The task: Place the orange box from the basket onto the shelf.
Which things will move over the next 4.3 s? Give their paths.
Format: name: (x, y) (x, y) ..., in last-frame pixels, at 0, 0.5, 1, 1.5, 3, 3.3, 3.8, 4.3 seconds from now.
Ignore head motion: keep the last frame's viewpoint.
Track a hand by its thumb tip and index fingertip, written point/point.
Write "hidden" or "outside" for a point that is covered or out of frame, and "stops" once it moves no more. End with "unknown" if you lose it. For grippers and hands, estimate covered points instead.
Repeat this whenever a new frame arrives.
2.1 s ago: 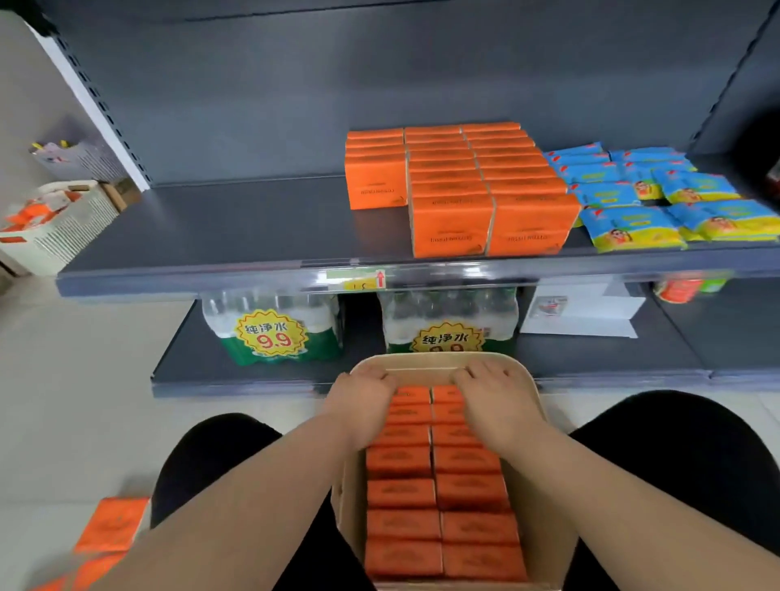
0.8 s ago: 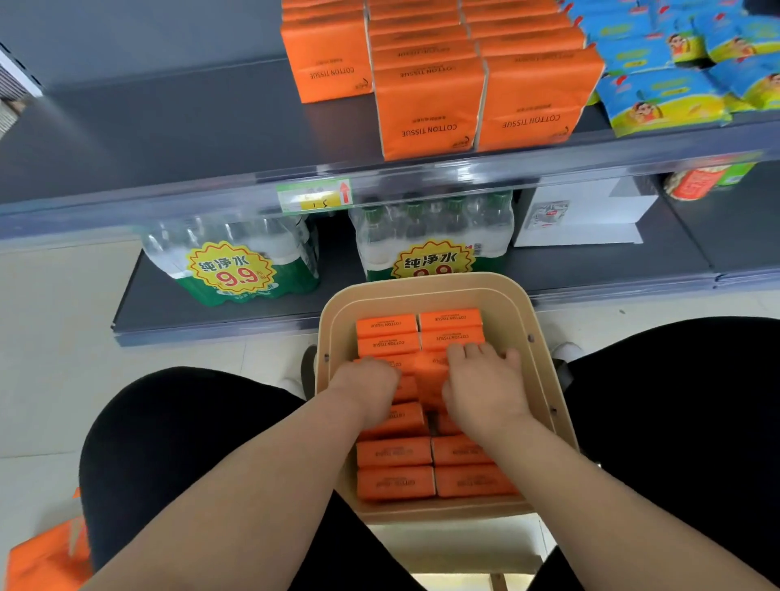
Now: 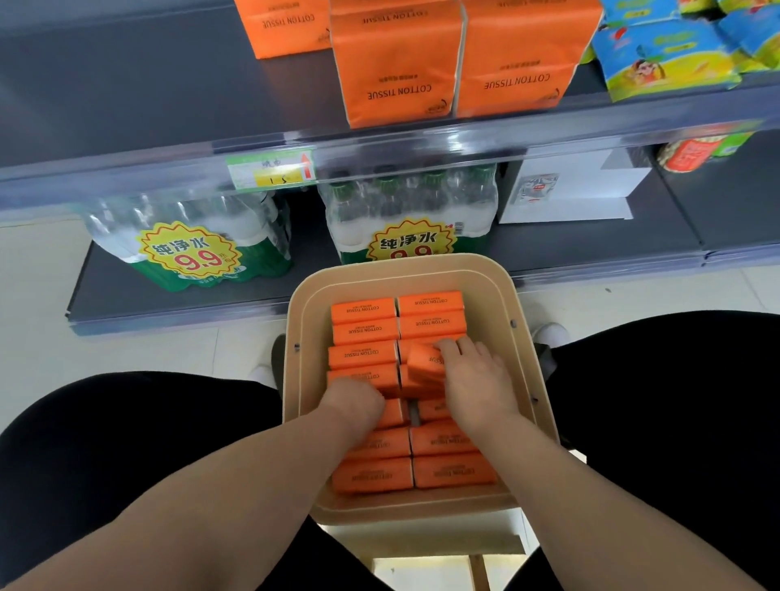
orange tissue pack: (378, 412) (377, 401) (328, 331) (239, 51) outside stops
orange tissue pack: (436, 368) (433, 368) (448, 304) outside outside (272, 49) (288, 59) (285, 35)
left hand: (361, 400)/(366, 404) (367, 402)/(371, 387) (314, 341)/(304, 316) (189, 47)/outside (173, 9)/outside (216, 44)/(196, 21) (227, 51)/(222, 42) (227, 150)/(234, 114)
right hand: (452, 364)/(436, 335) (448, 375)/(434, 339) (465, 308)/(447, 272) outside outside outside (317, 15)/outside (356, 155)/(315, 116)

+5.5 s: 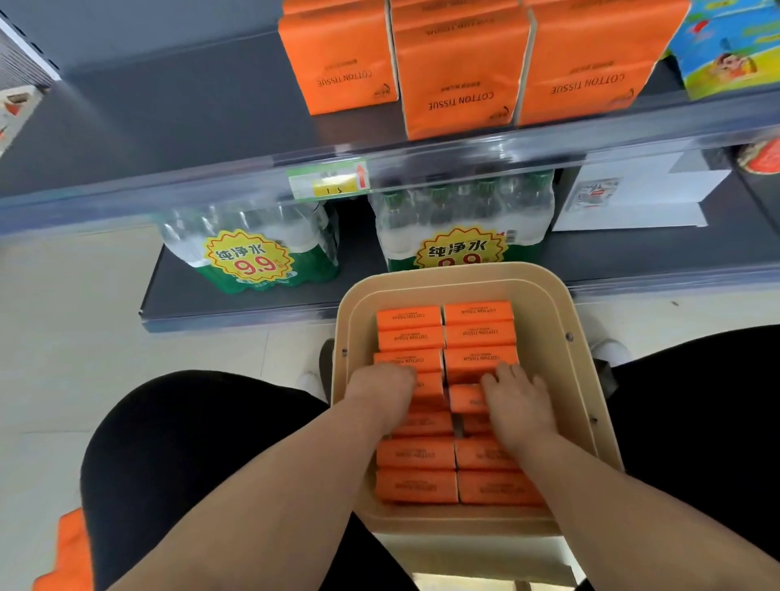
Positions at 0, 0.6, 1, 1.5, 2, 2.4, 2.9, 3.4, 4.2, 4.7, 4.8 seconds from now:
beige plastic basket: (469, 400) (469, 400) (469, 400) (469, 400) (469, 400) (469, 400) (469, 400) (469, 400) (463, 410) (386, 419) (338, 416)
orange tissue pack: (414, 389) (424, 399) (420, 397) (377, 285) (299, 72) (348, 56) (321, 33) stops
orange tissue pack: (478, 397) (495, 406) (485, 403) (481, 279) (451, 123) (446, 149) (296, 75) (324, 98) (334, 95) stops
left hand: (396, 389)/(404, 385) (412, 385)/(417, 378) (406, 392)/(411, 369) (370, 293)/(353, 256) (255, 69)/(263, 23) (317, 57)/(336, 17) (178, 76)/(191, 16) (258, 143)/(280, 101) (361, 380)/(371, 339) (297, 392)/(307, 365) (268, 388)/(274, 373)
right hand: (495, 389)/(482, 378) (516, 411)/(504, 388) (505, 399)/(490, 373) (516, 293)/(493, 245) (494, 126)/(453, 59) (473, 138)/(442, 92) (320, 61)/outside (359, 74)/(311, 36) (541, 364)/(537, 338) (455, 373)/(454, 356) (417, 378)/(417, 358)

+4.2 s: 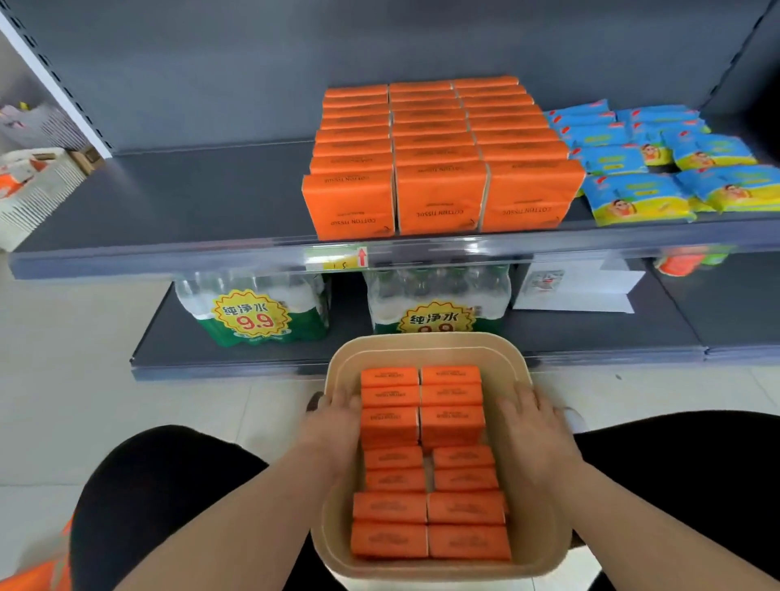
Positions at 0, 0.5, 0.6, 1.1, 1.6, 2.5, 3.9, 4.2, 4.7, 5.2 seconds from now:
beige plastic basket: (436, 453) (372, 457) (333, 454) (250, 425) stops
orange tissue pack: (389, 425) (389, 425) (389, 425) (389, 425) (389, 425) (294, 434) (181, 238) (183, 162) (263, 131) (304, 114)
orange tissue pack: (452, 424) (452, 424) (452, 424) (452, 424) (452, 424) (356, 438) (289, 237) (299, 111) (374, 112) (378, 115)
left hand: (348, 428)/(358, 392) (288, 439)/(297, 415) (259, 434)/(265, 422) (253, 412)/(257, 408) (256, 412)/(270, 407) (277, 416)/(286, 419) (147, 254)/(146, 221) (146, 167)/(144, 140) (234, 125)/(245, 113) (279, 105)/(287, 82)
right hand: (502, 420)/(499, 398) (430, 425)/(430, 410) (398, 428)/(398, 411) (337, 391)/(328, 373) (357, 427)/(350, 419) (339, 437)/(338, 417) (264, 249)/(244, 206) (278, 111)/(254, 62) (370, 80)/(349, 44) (370, 80)/(344, 41)

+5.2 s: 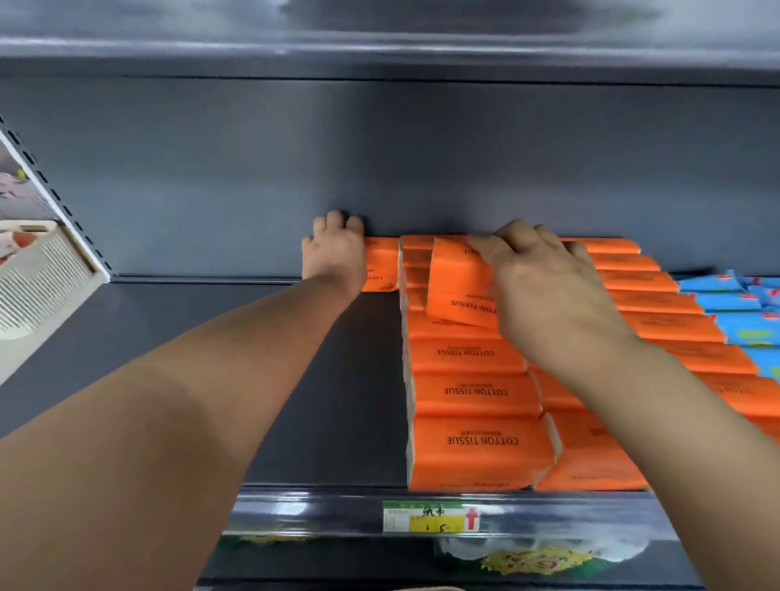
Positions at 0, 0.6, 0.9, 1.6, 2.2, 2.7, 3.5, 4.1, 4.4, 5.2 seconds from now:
orange tissue pack: (369, 263) (362, 249) (359, 242) stops
orange tissue pack: (473, 283) (340, 262) (366, 282) (364, 278) (366, 264) stops
orange tissue pack: outside outside outside outside outside outside outside outside outside (275, 573)
orange tissue pack: outside outside outside outside outside outside outside outside outside (434, 518)
left hand: (342, 255)/(353, 225) (260, 282)/(283, 244) (300, 309)/(322, 269) (271, 328)/(290, 281) outside outside outside outside outside outside/(233, 523)
right hand: (504, 278)/(470, 223) (341, 265)/(318, 226) (367, 267)/(350, 241) (385, 309)/(366, 265) outside outside outside outside outside outside/(447, 509)

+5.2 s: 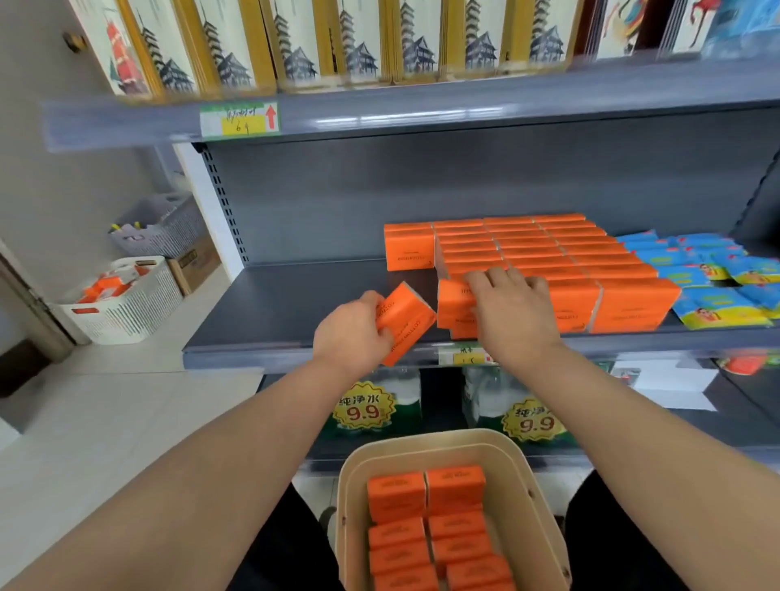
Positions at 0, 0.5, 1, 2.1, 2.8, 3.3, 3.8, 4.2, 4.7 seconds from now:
orange tissue pack: (401, 320) (396, 276) (413, 254) (408, 242) stops
orange tissue pack: (466, 303) (479, 252) (480, 257) (409, 275) (412, 264) stops
orange tissue pack: (456, 486) (456, 486) (456, 486) (456, 486) (456, 486) (456, 486) (456, 486) (451, 483) (454, 513)
left hand: (384, 324)/(383, 301) (376, 268)/(384, 258) (394, 245)/(407, 236) (377, 283)/(384, 268) (375, 303)/(385, 282) (386, 492)/(397, 471) (392, 510)/(400, 498) (401, 505)/(407, 498) (393, 490)/(402, 473)
right hand: (486, 307)/(470, 276) (497, 240)/(484, 218) (499, 250)/(486, 219) (420, 255)/(399, 240) (421, 301)/(402, 274) (472, 492)/(459, 466) (468, 510)/(447, 492) (459, 482)/(442, 463) (465, 502)/(459, 490)

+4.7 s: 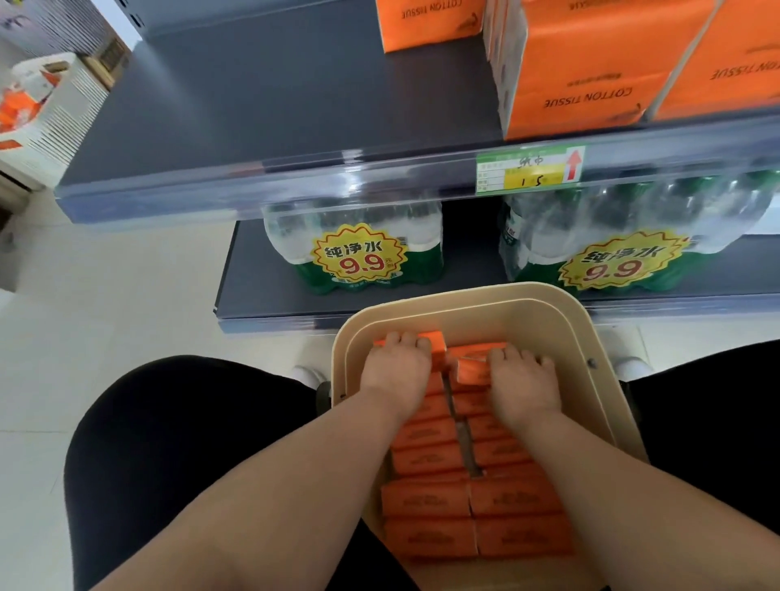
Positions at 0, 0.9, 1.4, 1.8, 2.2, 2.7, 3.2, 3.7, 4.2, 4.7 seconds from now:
orange tissue pack: (412, 349) (427, 367) (400, 329) (400, 140) (402, 40) outside outside stops
orange tissue pack: (481, 370) (498, 387) (497, 336) (568, 119) outside outside outside (412, 26) (407, 18) (431, 27)
left hand: (405, 362)/(418, 339) (413, 366)/(419, 346) (382, 351)/(373, 320) (359, 147)/(348, 66) (347, 21)/outside outside (344, 17)/outside (337, 87)/outside (328, 94)/(339, 22) (412, 371)/(433, 344)
right hand: (499, 370)/(491, 354) (524, 390)/(508, 371) (534, 354)/(511, 313) (696, 136)/(641, 12) outside outside outside outside (464, 26)/outside (511, 350)/(481, 310)

